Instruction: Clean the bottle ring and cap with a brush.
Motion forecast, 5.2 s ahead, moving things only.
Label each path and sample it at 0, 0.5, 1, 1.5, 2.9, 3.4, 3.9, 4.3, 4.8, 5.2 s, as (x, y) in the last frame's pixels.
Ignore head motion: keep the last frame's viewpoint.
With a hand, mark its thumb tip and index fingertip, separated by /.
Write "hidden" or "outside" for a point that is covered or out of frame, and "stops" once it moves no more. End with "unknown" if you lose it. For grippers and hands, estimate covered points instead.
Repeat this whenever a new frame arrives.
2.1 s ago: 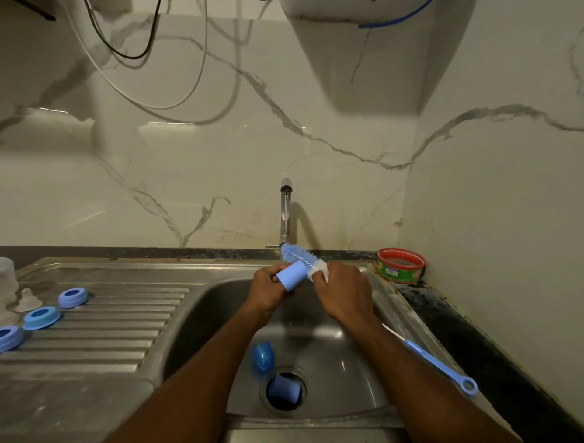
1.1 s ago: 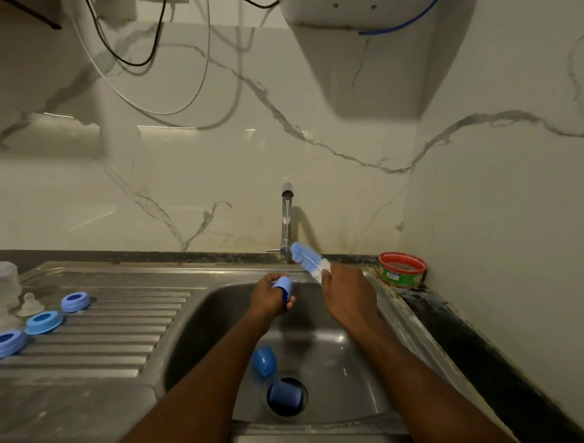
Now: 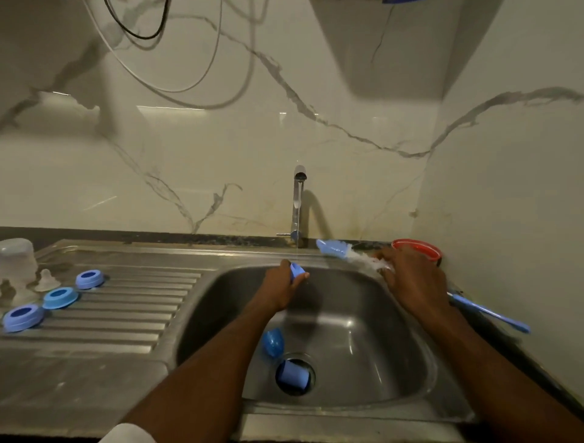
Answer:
blue and white bottle brush: (363, 259) (355, 277) (345, 280) (338, 278) (339, 280) (344, 288) (340, 288) (326, 282) (329, 284) (349, 283)
light blue cylindrical bottle cap: (297, 271) (288, 291) (287, 278) (298, 277) (295, 274) (309, 288) (306, 288) (297, 281) stops
left hand: (306, 273)/(294, 270) (288, 301)/(293, 276) (301, 289)/(295, 268) (304, 287)/(302, 266) (301, 282)/(303, 262) (311, 292)/(314, 274) (309, 294)/(310, 272) (311, 293)/(305, 277) (317, 295)/(307, 266) (299, 287)/(302, 272)
right hand: (372, 272)/(373, 259) (364, 283)/(376, 268) (352, 277)/(360, 270) (347, 271)/(357, 270) (349, 273)/(358, 277) (353, 276)/(364, 280) (345, 279)/(361, 278) (332, 280)/(331, 266) (335, 281)/(338, 271) (353, 281)/(360, 271)

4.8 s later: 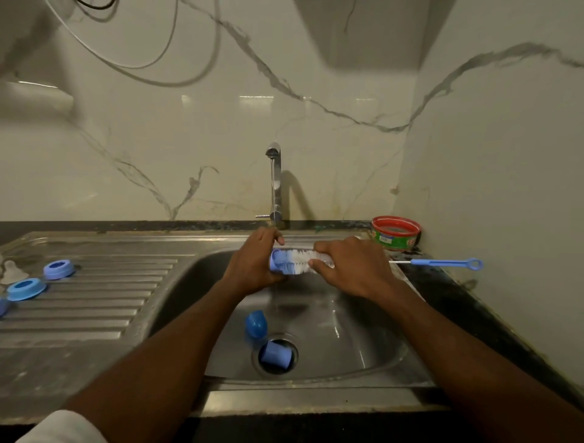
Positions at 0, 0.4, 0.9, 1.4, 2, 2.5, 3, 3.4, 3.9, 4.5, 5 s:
blue and white bottle brush: (304, 261) (327, 260) (331, 271) (326, 275) (325, 278) (329, 286) (330, 288) stops
light blue cylindrical bottle cap: (276, 261) (274, 262) (278, 266) (274, 256) (274, 265) (276, 255) (279, 253) (280, 267) (283, 276) (275, 245) (276, 260)
left hand: (295, 274)/(284, 245) (278, 267)/(281, 252) (276, 265)/(280, 249) (281, 267)/(270, 252) (276, 268)/(267, 252) (278, 266)/(270, 253) (280, 263)/(272, 247) (282, 278)/(283, 257) (281, 275)/(291, 257) (281, 259)/(270, 243) (280, 266)/(270, 251)
right hand: (310, 257)/(314, 248) (330, 257)/(337, 248) (331, 267)/(340, 258) (327, 270)/(336, 262) (326, 273)/(336, 266) (332, 280)/(341, 270) (333, 281)/(342, 273) (332, 284)/(342, 277) stops

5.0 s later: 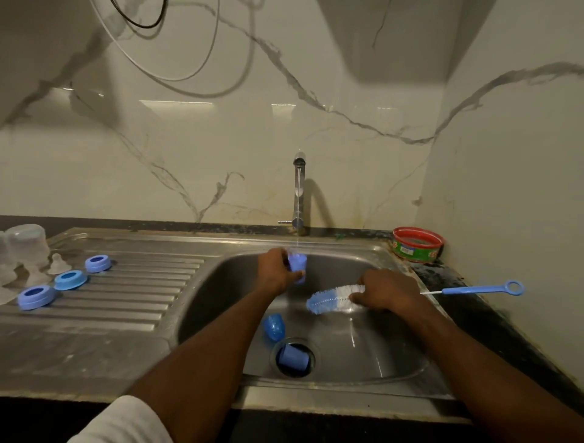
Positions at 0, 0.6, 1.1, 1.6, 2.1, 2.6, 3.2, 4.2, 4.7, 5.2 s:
blue and white bottle brush: (346, 298) (346, 297) (347, 293) (345, 301) (333, 276) (311, 277) (119, 262) (262, 253) (332, 291) (338, 294)
light blue cylindrical bottle cap: (297, 266) (296, 254) (297, 255) (287, 285) (282, 271) (239, 274) (81, 276) (73, 287) stops
translucent blue domed bottle cap: (275, 327) (275, 327) (275, 327) (275, 327) (275, 327) (275, 327) (275, 327) (275, 327) (274, 332) (298, 265)
left hand: (301, 271)/(291, 257) (299, 269)/(288, 253) (303, 260)/(291, 242) (288, 287)/(286, 270) (285, 279)/(278, 265) (244, 277)/(232, 274) (74, 284)/(60, 265) (197, 264)/(194, 246) (285, 323)/(271, 306) (306, 278)/(296, 255)
right hand: (349, 294)/(359, 285) (350, 293)/(360, 283) (350, 289)/(360, 282) (347, 296)/(358, 287) (342, 274)/(349, 269) (318, 280)/(326, 278) (126, 265)/(144, 258) (271, 254)/(280, 253) (343, 289)/(347, 287) (348, 290)/(354, 288)

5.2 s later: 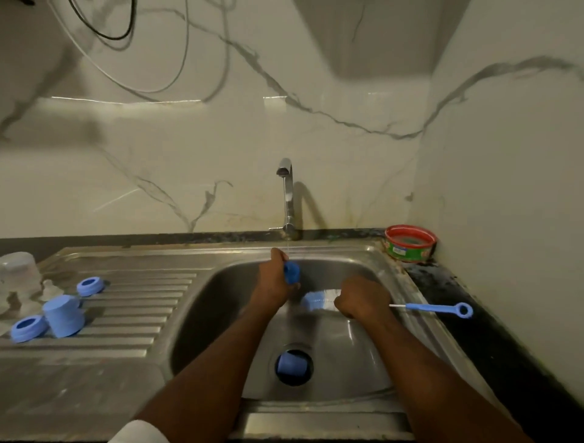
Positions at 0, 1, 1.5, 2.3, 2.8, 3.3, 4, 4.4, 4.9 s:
translucent blue domed bottle cap: (291, 272) (292, 266) (287, 265) (289, 266) (289, 263) (297, 275) (291, 258) (290, 274) (283, 285)
left hand: (300, 285)/(288, 263) (295, 278)/(289, 255) (294, 277)/(285, 255) (283, 263)/(290, 267) (294, 271)/(285, 256) (296, 285)/(296, 256) (300, 264)/(288, 246) (295, 285)/(285, 260) (280, 292)/(285, 268)
right hand: (342, 296)/(348, 293) (340, 300)/(343, 295) (339, 301)/(342, 293) (339, 301)/(342, 295) (335, 300)/(341, 291) (338, 300)/(342, 291) (336, 299)/(341, 290) (337, 295)/(344, 288) (344, 281)/(345, 278)

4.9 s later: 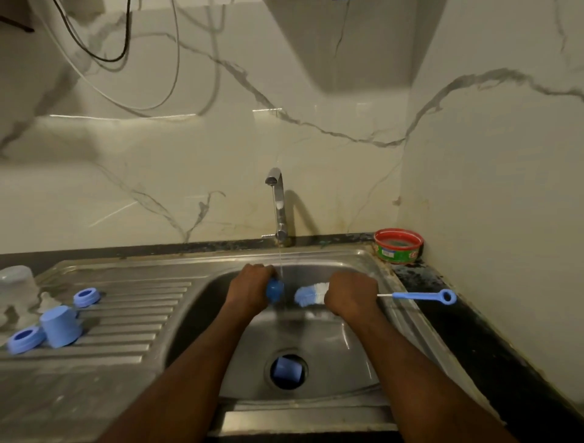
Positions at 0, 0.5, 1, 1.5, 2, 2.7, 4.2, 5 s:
blue and white bottle brush: (321, 293) (320, 271) (318, 263) (304, 263) (306, 258) (310, 255) (297, 252) (304, 250)
translucent blue domed bottle cap: (275, 290) (279, 277) (273, 274) (286, 266) (281, 258) (298, 262) (275, 243) (282, 252)
left hand: (273, 298)/(277, 275) (279, 288)/(278, 265) (279, 272)/(272, 266) (283, 263)/(287, 263) (275, 257)/(278, 259) (294, 265)/(295, 269) (273, 255)/(282, 253) (269, 255)/(277, 248)
right hand: (334, 285)/(335, 282) (322, 267)/(332, 261) (322, 260)/(331, 256) (317, 276)/(318, 258) (317, 272)/(322, 257) (317, 276)/(316, 260) (301, 266)/(306, 263) (311, 253)/(312, 252)

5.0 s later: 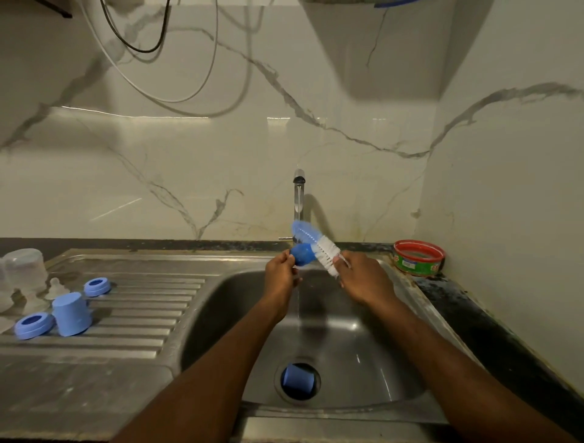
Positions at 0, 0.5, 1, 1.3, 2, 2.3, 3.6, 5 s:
blue and white bottle brush: (328, 253) (332, 252) (331, 254) (330, 251) (330, 257) (343, 261) (346, 277) (336, 282)
translucent blue domed bottle cap: (303, 254) (308, 259) (306, 258) (305, 256) (308, 258) (309, 263) (301, 285) (296, 282)
left hand: (290, 256)/(298, 249) (297, 260)/(306, 256) (295, 257)/(303, 257) (300, 251)/(309, 256) (300, 256)/(312, 261) (308, 258)/(310, 258) (308, 293)/(297, 272) (300, 293)/(304, 267)
right hand: (336, 256)/(336, 256) (343, 264)/(348, 254) (341, 259)/(345, 260) (338, 261)/(345, 255) (336, 266)/(342, 261) (357, 272)/(359, 265) (357, 284)/(361, 280) (342, 277)/(350, 272)

